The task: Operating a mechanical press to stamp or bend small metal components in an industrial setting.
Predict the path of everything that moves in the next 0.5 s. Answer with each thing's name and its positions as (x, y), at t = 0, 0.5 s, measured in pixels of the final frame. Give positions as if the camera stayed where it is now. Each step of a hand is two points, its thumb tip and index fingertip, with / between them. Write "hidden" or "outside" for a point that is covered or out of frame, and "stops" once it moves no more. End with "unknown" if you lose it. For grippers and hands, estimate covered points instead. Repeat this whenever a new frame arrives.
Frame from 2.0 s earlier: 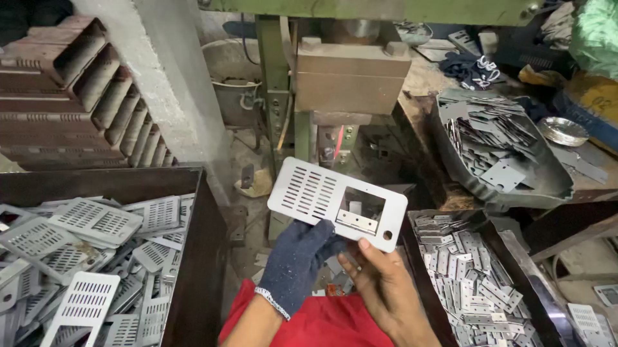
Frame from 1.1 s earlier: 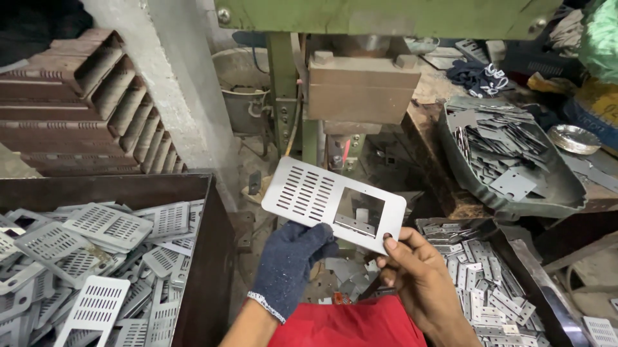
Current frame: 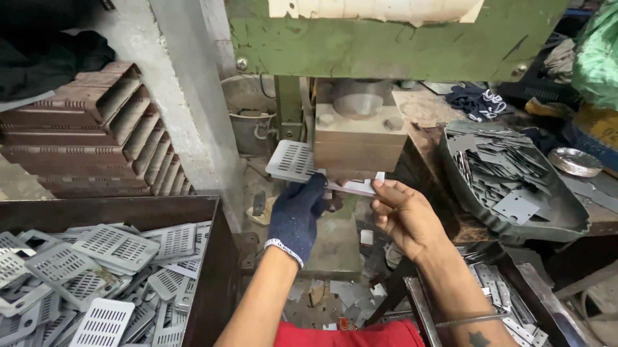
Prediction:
left hand: (317, 178)/(319, 176) (296, 173)/(297, 172)

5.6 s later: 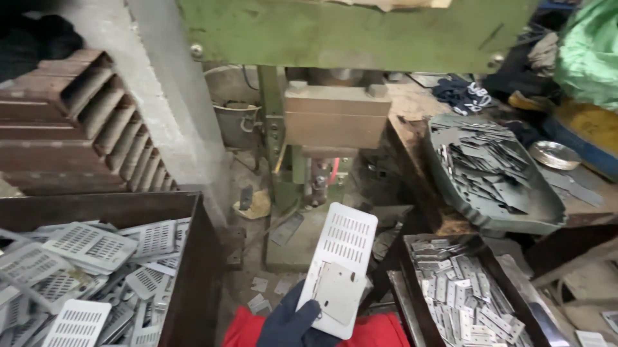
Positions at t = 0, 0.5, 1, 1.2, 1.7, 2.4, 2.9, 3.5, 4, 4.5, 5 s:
slotted grey metal panel with window: (338, 268) (345, 274) (331, 268) (333, 252) (340, 249) (342, 248) (341, 248) (357, 232) (335, 186) (330, 193) (332, 192)
flat square notched metal plate: (340, 292) (347, 298) (332, 292) (332, 274) (335, 272) (336, 271) (336, 271) (351, 254) (333, 192) (333, 197) (336, 192)
left hand: (314, 308)/(318, 280) (322, 315)/(321, 288) (307, 306)/(314, 273) (306, 288)/(314, 260) (307, 285)/(318, 261) (311, 285)/(316, 264) (310, 286)/(316, 265) (323, 266)/(330, 244) (307, 203)/(313, 195) (306, 212)/(308, 198) (309, 211)/(304, 187)

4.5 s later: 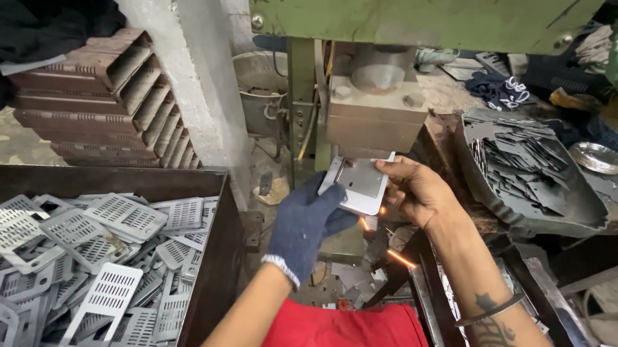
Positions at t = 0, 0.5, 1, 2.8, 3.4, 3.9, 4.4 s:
slotted grey metal panel with window: (101, 306) (101, 306) (101, 306) (138, 281) (145, 229) (276, 223) (333, 230)
left hand: (337, 189)/(337, 177) (338, 189)/(332, 166) (341, 188)/(332, 165) (133, 297)/(124, 285) (152, 243)/(155, 228) (284, 242)/(290, 216) (334, 250)/(337, 233)

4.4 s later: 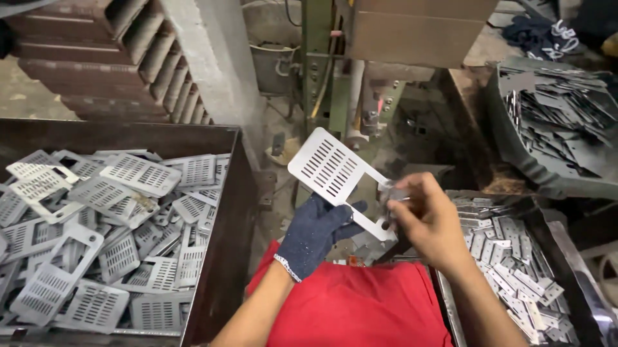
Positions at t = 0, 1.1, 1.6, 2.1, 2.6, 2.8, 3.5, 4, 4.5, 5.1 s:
slotted grey metal panel with window: (348, 185) (345, 167) (347, 165) (351, 131) (351, 92) (350, 91) (364, 89) (368, 93) (340, 93) (340, 99)
small metal hinge strip with holes: (394, 193) (364, 187) (369, 189) (372, 147) (374, 107) (373, 107) hidden hidden hidden hidden
left hand: (346, 208)/(349, 192) (335, 191)/(340, 181) (328, 190)/(337, 184) (335, 160)/(341, 152) (337, 111)/(337, 110) (337, 111)/(338, 109) (324, 107)/(322, 104) (326, 110)/(326, 106) (297, 107)/(301, 106) (309, 113)/(309, 108)
right hand: (392, 204)/(400, 187) (394, 209)/(391, 204) (404, 203)/(400, 197) (417, 165)/(414, 167) (412, 111)/(410, 112) (412, 110)/(409, 110) (424, 110)/(422, 112) (436, 113)/(431, 117) (406, 113)/(404, 115) (531, 128)/(534, 132)

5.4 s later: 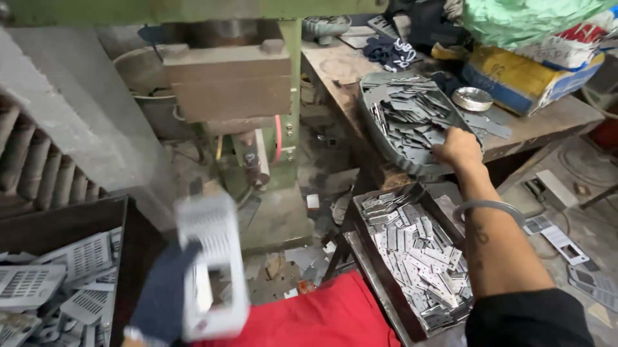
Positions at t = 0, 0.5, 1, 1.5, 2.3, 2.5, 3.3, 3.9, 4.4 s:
slotted grey metal panel with window: (211, 267) (219, 270) (227, 273) (277, 201) (286, 212) (286, 210) (286, 207) (284, 202) (256, 162)
flat square notched metal plate: hidden hidden (387, 124) (277, 217) (284, 229) (284, 227) (282, 227) (281, 222) (256, 170)
right hand: (435, 151)/(448, 141) (423, 146)/(442, 140) (401, 125)/(394, 125) (297, 244)/(278, 220) (310, 214)/(308, 209) (310, 211)/(307, 208) (311, 214)/(307, 207) (311, 207)/(305, 201) (290, 155)/(282, 150)

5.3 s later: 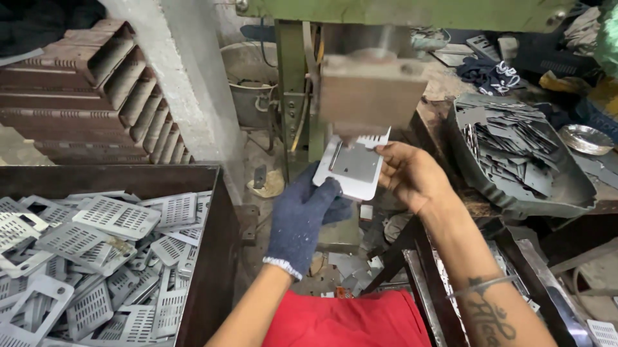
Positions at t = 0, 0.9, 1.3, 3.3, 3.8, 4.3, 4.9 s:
flat square notched metal plate: (355, 162) (360, 149) (359, 152) hidden hidden hidden hidden
slotted grey metal panel with window: (170, 306) (170, 306) (170, 306) (192, 288) (130, 225) (186, 218) (315, 228)
left hand: (332, 184)/(333, 165) (337, 169)/(337, 151) (337, 169)/(336, 149) (177, 281)/(172, 261) (120, 276)/(124, 234) (161, 209)/(181, 193) (308, 243)/(314, 221)
right hand: (383, 151)/(378, 145) (388, 135)/(385, 133) (388, 135)/(378, 133) unknown

